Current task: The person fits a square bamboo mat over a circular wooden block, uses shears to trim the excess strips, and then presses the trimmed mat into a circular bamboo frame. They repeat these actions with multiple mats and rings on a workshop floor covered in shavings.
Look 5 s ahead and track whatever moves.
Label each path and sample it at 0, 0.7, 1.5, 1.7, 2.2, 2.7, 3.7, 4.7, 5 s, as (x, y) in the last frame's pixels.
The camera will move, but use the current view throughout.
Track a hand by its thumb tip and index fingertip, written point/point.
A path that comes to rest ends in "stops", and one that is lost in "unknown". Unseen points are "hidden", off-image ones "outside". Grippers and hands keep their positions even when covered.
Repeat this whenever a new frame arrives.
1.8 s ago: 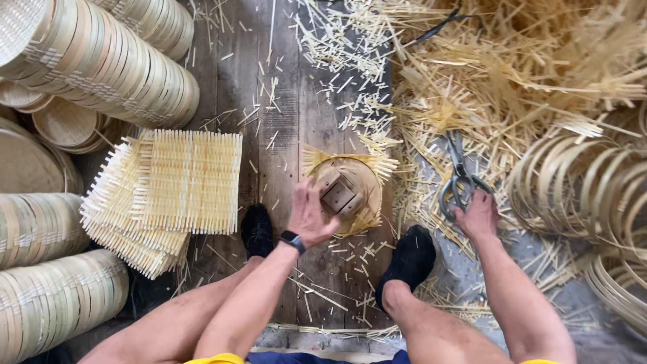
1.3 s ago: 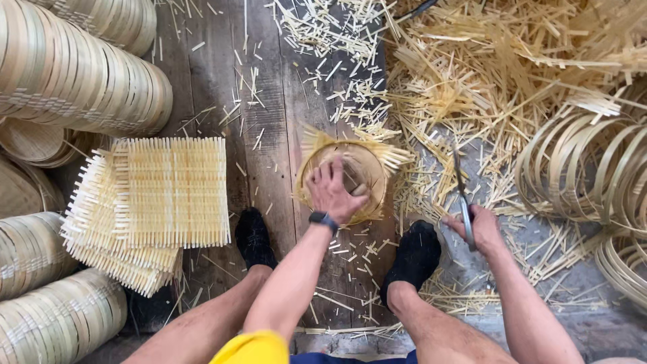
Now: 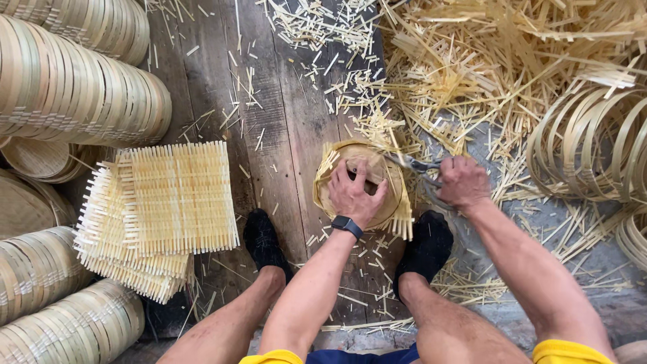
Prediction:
round wooden block with handle: (361, 183) (368, 191) (371, 192) (369, 191) (365, 195) (362, 193) (360, 191) (363, 198) (361, 201)
round woven bamboo tray: (361, 184) (368, 192) (370, 193) (368, 192) (365, 195) (361, 193) (359, 191) (363, 198) (361, 201)
left hand: (383, 183)/(364, 157) (390, 207)/(395, 177) (388, 207)/(385, 174) (385, 211)/(387, 178) (374, 216)/(392, 191) (380, 210)/(350, 163) (385, 202)/(358, 161) (370, 226)/(384, 195) (370, 226)/(383, 207)
right hand: (439, 176)/(450, 168) (429, 173)/(446, 164) (437, 180)/(459, 167) (435, 167)/(448, 162) (439, 169)/(448, 164) (442, 160)/(446, 162) (441, 175)/(452, 164) (424, 181)/(442, 162) (436, 178)/(445, 166)

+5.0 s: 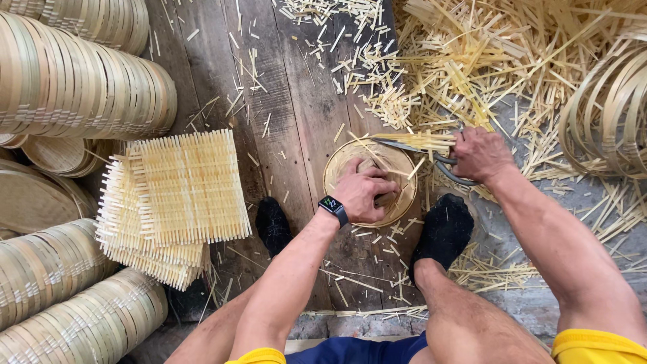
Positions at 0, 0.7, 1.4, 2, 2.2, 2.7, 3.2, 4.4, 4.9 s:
large metal shears: (433, 153) (445, 140) (477, 128) stops
round wooden block with handle: (371, 182) (373, 184) (370, 186) (382, 186) (381, 187) (378, 189) (378, 171) (388, 162) (408, 171)
round woven bamboo tray: (371, 182) (373, 184) (370, 186) (382, 184) (381, 186) (378, 189) (377, 172) (373, 160) (326, 169)
left hand: (380, 209)/(394, 188) (389, 211)/(395, 202) (342, 144)/(338, 139) (365, 143)/(359, 141) (354, 141)/(349, 140) (338, 183)/(337, 181) (353, 199)/(359, 197) (360, 171)/(357, 152) (278, 160)/(293, 164)
right hand: (453, 155)/(463, 141) (446, 158)/(468, 142) (471, 158)/(500, 136) (416, 166)/(421, 165) (414, 172)/(422, 168) (418, 185)/(421, 183) (410, 190)/(408, 193) (388, 177)/(407, 155) (428, 183)/(426, 151)

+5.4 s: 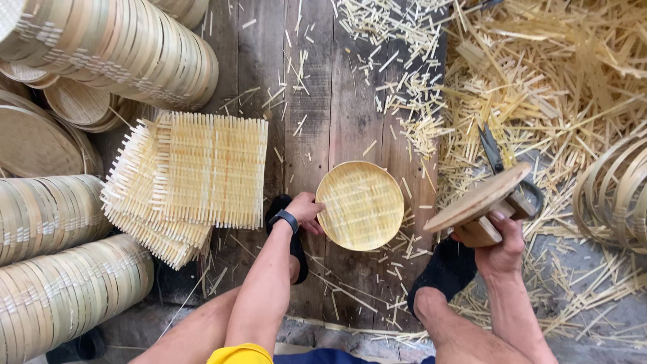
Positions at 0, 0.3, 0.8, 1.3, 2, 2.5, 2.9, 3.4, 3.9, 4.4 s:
round wooden block with handle: (480, 202) (470, 204) (382, 190) (374, 192) hidden hidden hidden hidden hidden hidden
round woven bamboo tray: (360, 205) (312, 30) outside stops
square woven bamboo mat: (213, 170) (213, 170) (213, 170) (213, 167) (385, 179) (387, 183) (386, 183) (385, 176) (389, 172) (388, 172)
square woven bamboo mat: hidden hidden hidden (192, 177) (269, 162) stops
left hand: (323, 205)/(323, 205) (298, 136)/(309, 134) (349, 179)/(342, 166) (258, 185)/(225, 167) (364, 243)/(385, 230) (340, 190)/(335, 182) (344, 191)/(325, 169) (375, 234)/(393, 190) (382, 234)/(397, 189) (379, 232)/(396, 185)
right hand: (499, 218)/(484, 197) (490, 219)/(488, 196) (428, 200)/(419, 193) (422, 209)/(415, 202) (430, 199)/(433, 194) (428, 203)/(431, 199) (427, 202)/(435, 201) (426, 201)/(434, 201) (431, 200)/(438, 203) outside

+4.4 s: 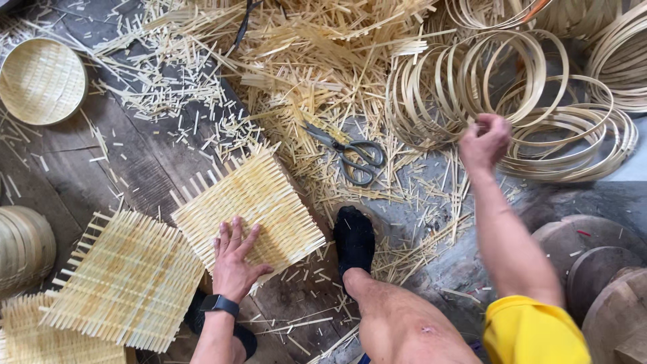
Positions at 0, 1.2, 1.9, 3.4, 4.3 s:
square woven bamboo mat: (249, 216) (213, 287) stops
curved bamboo rim strip: (514, 81) (306, 316) (300, 301) (257, 258) (263, 258)
left hand: (272, 271)/(258, 223) (214, 240)/(238, 218) (202, 236)/(231, 257) (149, 226)/(172, 240) (159, 232)/(180, 247)
right hand: (474, 127)/(478, 121) (249, 302)/(226, 272) (234, 264)/(235, 250) (293, 163)/(294, 192) (296, 157)/(293, 188)

